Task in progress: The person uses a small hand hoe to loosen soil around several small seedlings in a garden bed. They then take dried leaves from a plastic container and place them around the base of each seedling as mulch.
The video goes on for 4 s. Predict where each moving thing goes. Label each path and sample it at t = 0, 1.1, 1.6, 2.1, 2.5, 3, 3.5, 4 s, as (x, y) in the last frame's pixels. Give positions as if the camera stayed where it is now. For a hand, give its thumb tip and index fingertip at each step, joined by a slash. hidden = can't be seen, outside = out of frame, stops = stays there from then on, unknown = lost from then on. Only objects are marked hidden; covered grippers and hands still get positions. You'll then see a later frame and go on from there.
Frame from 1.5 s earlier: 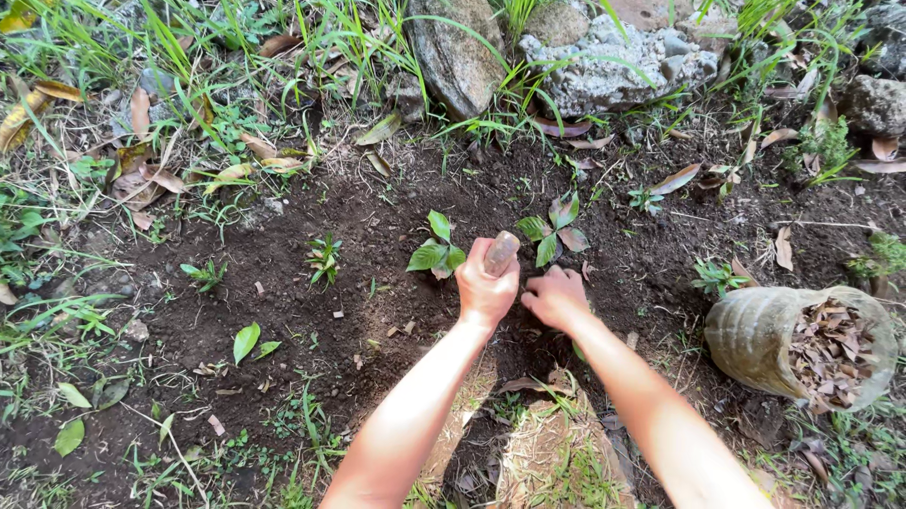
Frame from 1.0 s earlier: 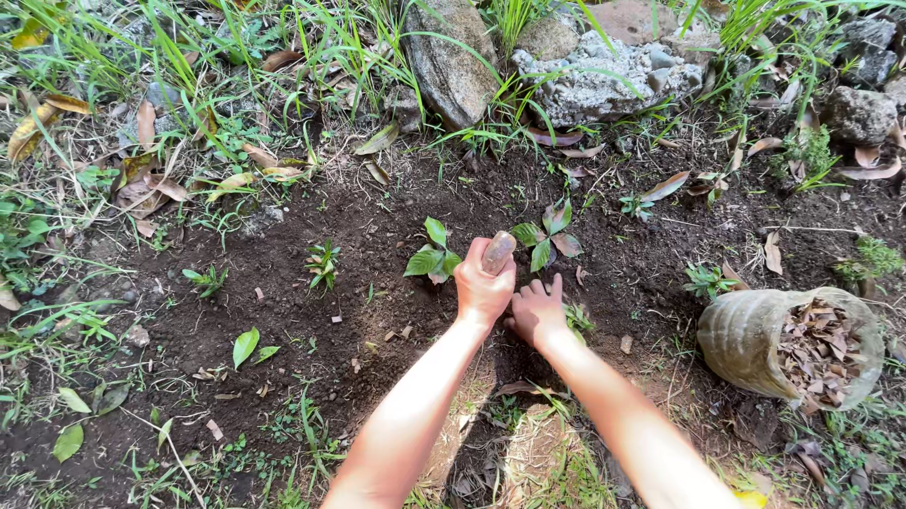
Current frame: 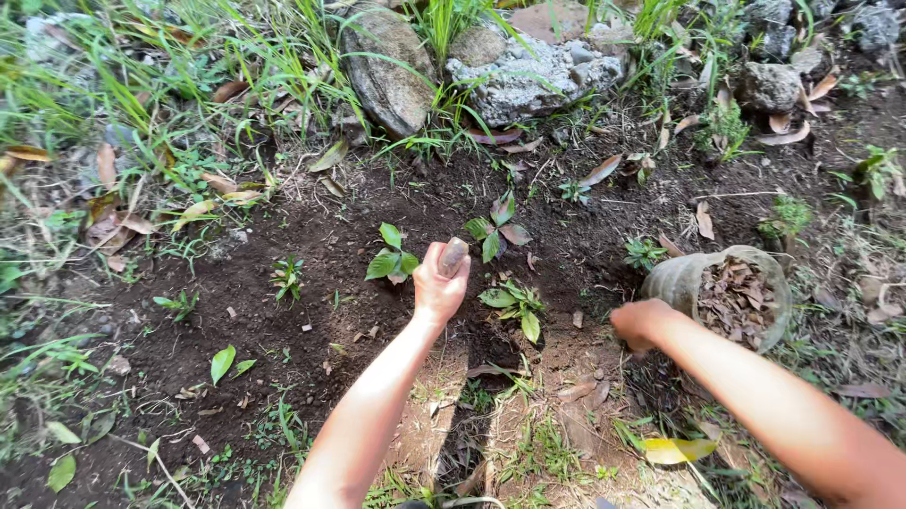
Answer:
small hand hoe with wooden handle: (452, 260) (453, 306) (422, 348) (464, 314) (436, 331) (463, 314) (430, 363) (439, 367)
left hand: (467, 257)/(456, 252) (457, 277)/(448, 286) (387, 332)/(379, 331) (466, 289)/(459, 299) (425, 308)/(416, 320) (472, 294)/(467, 299) (376, 352)/(392, 349) (386, 369)/(407, 350)
right hand: (625, 343)/(618, 333) (536, 306)/(530, 292) (525, 309)/(520, 297) (533, 301)/(527, 293) (533, 304)/(525, 290) (532, 304)/(525, 293) (554, 324)/(555, 313) (542, 354)/(539, 345)

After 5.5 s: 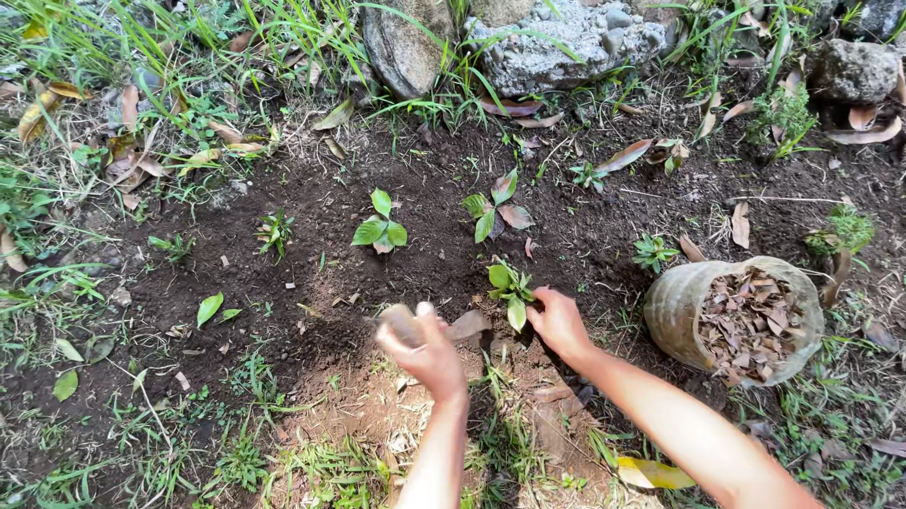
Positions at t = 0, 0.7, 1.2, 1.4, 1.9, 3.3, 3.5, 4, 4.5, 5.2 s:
small hand hoe with wooden handle: (422, 329) (431, 304) (467, 275) (466, 253) (460, 241) (429, 123) (420, 99) (426, 94) (438, 107) (469, 113)
left hand: (426, 306)/(404, 309) (450, 287)/(429, 287) (491, 269)/(474, 260) (491, 246)/(476, 238) (483, 239)/(470, 224) (450, 116)/(441, 116) (441, 90)/(431, 92) (445, 84)/(435, 91) (456, 95)/(448, 99) (483, 112)/(478, 110)
right hand: (528, 308)/(533, 292) (557, 287)/(547, 264) (555, 281)/(542, 254) (549, 281)/(534, 245) (537, 299)/(519, 271) (518, 258)/(527, 247) (489, 199)/(518, 185) (483, 214)/(498, 178) (507, 193)/(526, 168) (503, 199)/(534, 163)

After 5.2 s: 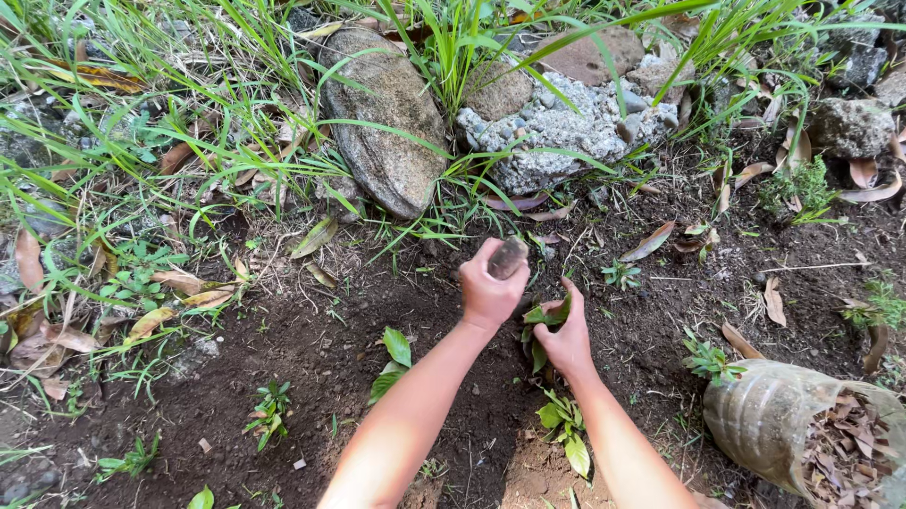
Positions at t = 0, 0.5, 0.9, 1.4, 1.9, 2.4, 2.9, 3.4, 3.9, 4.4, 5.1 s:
small hand hoe with wooden handle: (507, 262) (502, 260) (476, 269) (449, 297) (453, 322) (460, 281) (452, 276) (470, 224) (508, 244) (518, 241) (460, 251)
left hand: (525, 260)/(518, 257) (520, 254)/(508, 254) (493, 260)/(484, 261) (451, 272)/(441, 268) (463, 302)/(453, 301) (476, 274)/(466, 275) (469, 259)/(459, 257) (486, 201)/(473, 199) (521, 226)/(511, 228) (542, 228)/(527, 231) (483, 232)/(470, 237)
right hand: (539, 326)/(565, 279) (540, 329)/(566, 279) (544, 331)/(567, 288) (533, 361)/(535, 349) (525, 376)/(517, 361) (525, 363)/(530, 345) (567, 361)/(577, 331) (546, 346)/(537, 323) (541, 369)/(537, 324) (558, 351)/(556, 289) (526, 347)/(547, 298)

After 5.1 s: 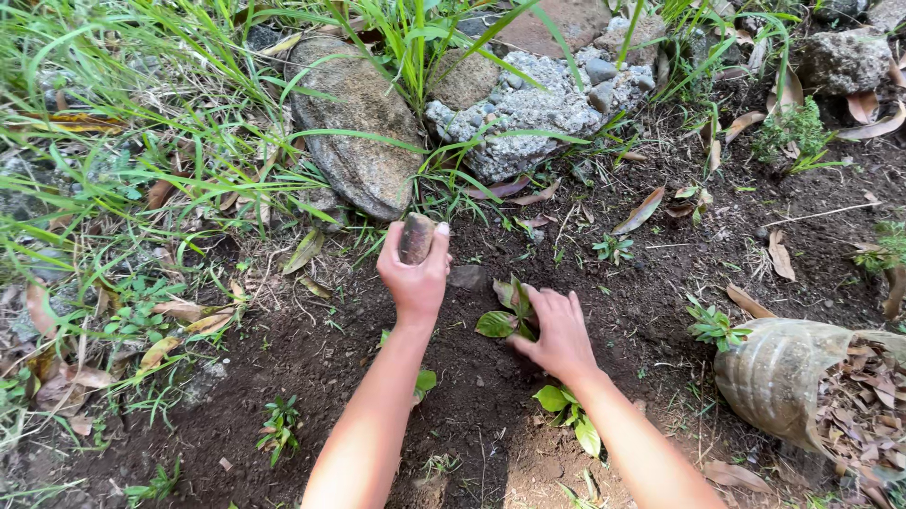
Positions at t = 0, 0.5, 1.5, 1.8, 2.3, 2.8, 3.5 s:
small hand hoe with wooden handle: (423, 249) (447, 270) (443, 298) (444, 280) (469, 283) (455, 277) (432, 274)
left hand: (444, 227)/(432, 234) (470, 259)/(459, 264) (456, 277)/(445, 279) (467, 275)/(458, 277) (483, 279)/(473, 278) (472, 263)/(463, 270) (449, 260)/(441, 266)
right hand: (511, 335)/(527, 284) (536, 311)/(542, 298) (535, 341)/(545, 327) (531, 353)/(529, 338) (525, 361)/(532, 335) (530, 329)/(543, 320) (527, 321)/(537, 312)

